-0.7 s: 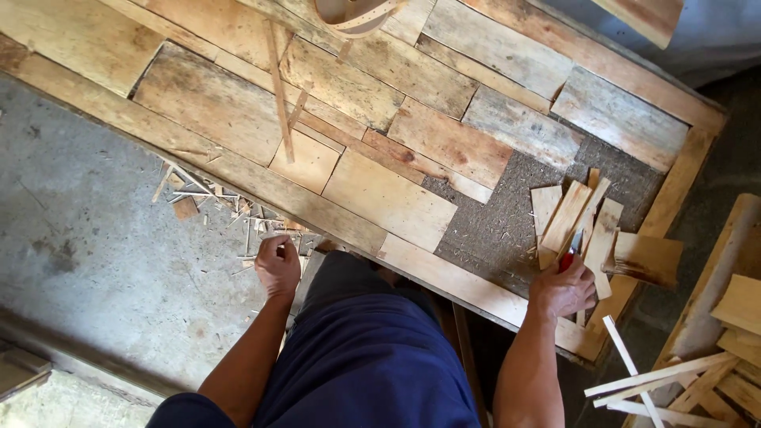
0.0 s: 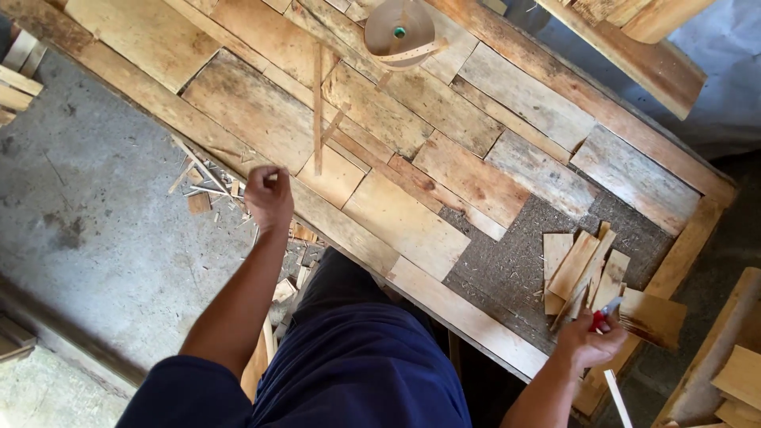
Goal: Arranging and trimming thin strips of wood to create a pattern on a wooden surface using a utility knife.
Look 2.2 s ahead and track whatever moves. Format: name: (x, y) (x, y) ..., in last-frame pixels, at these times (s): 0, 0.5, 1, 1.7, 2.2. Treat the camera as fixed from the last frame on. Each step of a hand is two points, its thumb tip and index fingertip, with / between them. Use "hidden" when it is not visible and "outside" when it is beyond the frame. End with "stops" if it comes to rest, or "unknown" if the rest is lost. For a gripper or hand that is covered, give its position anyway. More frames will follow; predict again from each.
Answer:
red utility knife: (602, 319) (554, 306) (509, 237) (507, 202) (507, 214)
small yellow-rimmed container: hidden outside outside outside (473, 42)
left hand: (284, 170)/(279, 172) outside outside outside (471, 80)/(486, 5)
right hand: (587, 316)/(601, 321) (538, 301)/(548, 310) (498, 235)/(513, 236) (497, 200)/(514, 197) (496, 213)/(513, 212)

